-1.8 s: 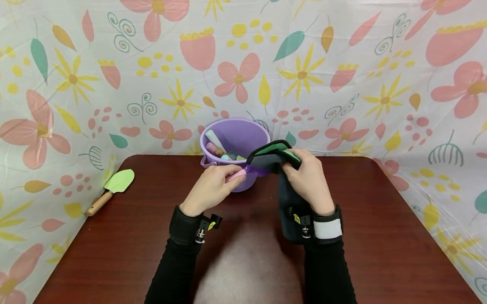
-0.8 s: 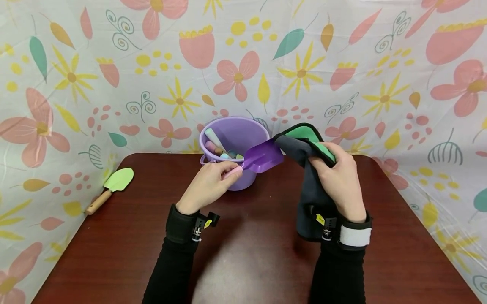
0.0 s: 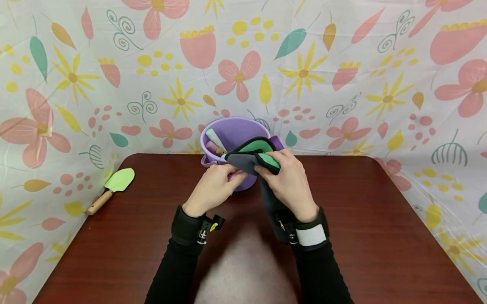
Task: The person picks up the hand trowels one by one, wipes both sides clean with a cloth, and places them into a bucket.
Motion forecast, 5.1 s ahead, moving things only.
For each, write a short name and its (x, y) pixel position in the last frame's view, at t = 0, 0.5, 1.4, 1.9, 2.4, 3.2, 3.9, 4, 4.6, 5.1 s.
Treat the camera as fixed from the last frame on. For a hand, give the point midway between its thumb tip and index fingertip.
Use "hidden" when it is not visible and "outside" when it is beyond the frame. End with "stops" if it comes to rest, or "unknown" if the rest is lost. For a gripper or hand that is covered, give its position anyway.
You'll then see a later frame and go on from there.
dark grey and green cloth: (270, 182) (275, 181) (297, 174) (280, 182) (281, 181) (282, 181) (302, 167) (302, 168) (280, 177) (269, 181)
right hand: (267, 163) (277, 157) (313, 146) (296, 149) unknown

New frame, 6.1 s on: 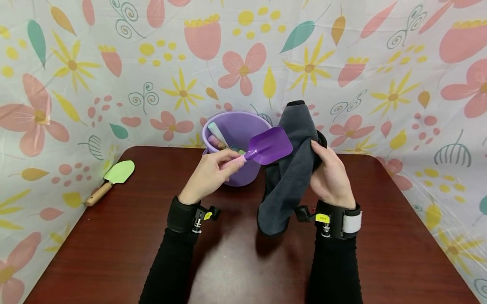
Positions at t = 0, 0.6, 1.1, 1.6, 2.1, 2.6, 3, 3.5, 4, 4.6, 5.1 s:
purple trowel with pink handle: (254, 153) (253, 152) (260, 159) (258, 163) (251, 156) (234, 138) (233, 137) (238, 147) stops
dark grey and green cloth: (292, 169) (300, 166) (280, 176) (288, 173) (296, 166) (316, 182) (318, 189) (310, 195) (305, 198) stops
left hand: (251, 163) (250, 162) (256, 169) (254, 172) (249, 166) (232, 147) (233, 142) (241, 144) (242, 149) (235, 133) (212, 156)
right hand: (316, 140) (323, 139) (302, 146) (308, 141) (316, 137) (326, 148) (322, 153) (309, 164) (304, 168) (313, 167) (321, 173)

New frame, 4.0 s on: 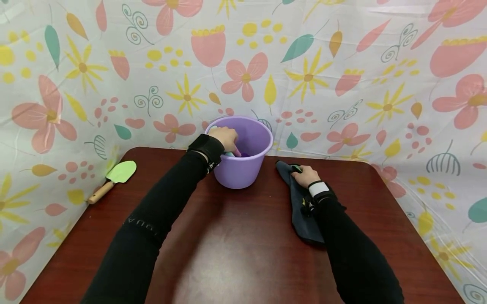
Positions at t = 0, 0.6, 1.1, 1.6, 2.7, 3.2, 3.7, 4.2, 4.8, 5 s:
dark grey and green cloth: (302, 201) (303, 201) (303, 201) (303, 201) (303, 201) (298, 199) (295, 196) (298, 184) (309, 174) (309, 172)
green trowel with wooden handle: (113, 180) (113, 180) (113, 180) (113, 180) (112, 181) (111, 180) (115, 174) (137, 163) (176, 148) (193, 146)
left hand: (243, 152) (236, 136) (214, 158) (200, 167) (122, 189) (118, 187) (123, 182) (144, 169) (179, 155) (196, 154)
right hand: (302, 172) (311, 171) (318, 177) (315, 178) (304, 176) (301, 181) (302, 163) (310, 155) (324, 148) (323, 146)

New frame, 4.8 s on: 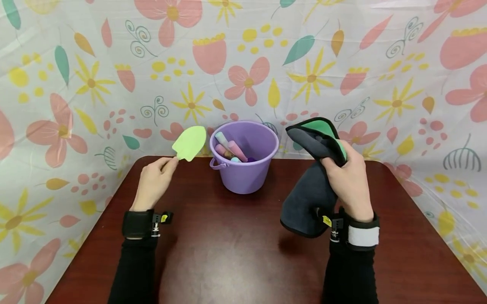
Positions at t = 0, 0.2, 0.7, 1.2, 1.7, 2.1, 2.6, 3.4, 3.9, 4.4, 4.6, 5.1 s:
dark grey and green cloth: (314, 177) (314, 175) (297, 178) (264, 184) (265, 189) (274, 182) (296, 178) (295, 177) (274, 183) (272, 183) (277, 182) (293, 175)
green trowel with wooden handle: (180, 155) (197, 153) (227, 155) (238, 162) (240, 159) (240, 160) (239, 159) (229, 153) (241, 148) (250, 157) (254, 160) (257, 161)
left hand: (185, 162) (201, 160) (229, 163) (239, 169) (235, 172) (242, 168) (238, 168) (230, 161) (242, 160) (254, 167) (258, 168) (258, 170)
right hand: (330, 149) (328, 147) (308, 149) (268, 158) (263, 165) (278, 160) (304, 153) (302, 154) (278, 163) (276, 160) (282, 158) (303, 151)

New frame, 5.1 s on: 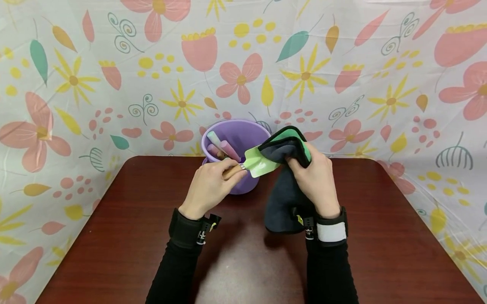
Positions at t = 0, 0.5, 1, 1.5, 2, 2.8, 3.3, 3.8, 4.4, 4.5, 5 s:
dark grey and green cloth: (287, 178) (286, 178) (263, 185) (263, 186) (275, 177) (279, 176) (282, 171) (296, 170) (283, 163) (286, 161) (305, 162)
green trowel with wooden handle: (249, 165) (247, 163) (249, 164) (252, 166) (249, 163) (247, 157) (246, 156) (260, 160) (270, 177) (268, 175) (259, 169)
left hand: (251, 172) (249, 169) (251, 168) (255, 169) (250, 169) (249, 164) (249, 163) (261, 169) (270, 184) (268, 182) (260, 177)
right hand: (297, 151) (295, 151) (267, 159) (269, 160) (284, 154) (289, 153) (295, 147) (312, 144) (313, 150) (314, 146) (332, 133)

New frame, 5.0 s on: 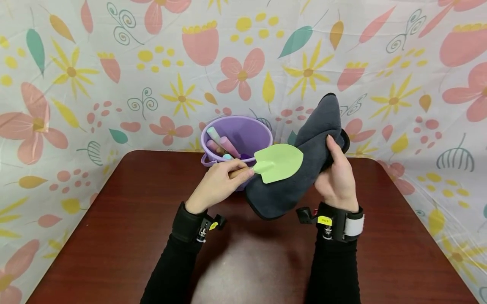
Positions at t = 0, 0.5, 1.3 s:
green trowel with wooden handle: (259, 167) (243, 157) (234, 144)
left hand: (259, 175) (245, 164) (236, 146)
right hand: (334, 132) (339, 134) (312, 131)

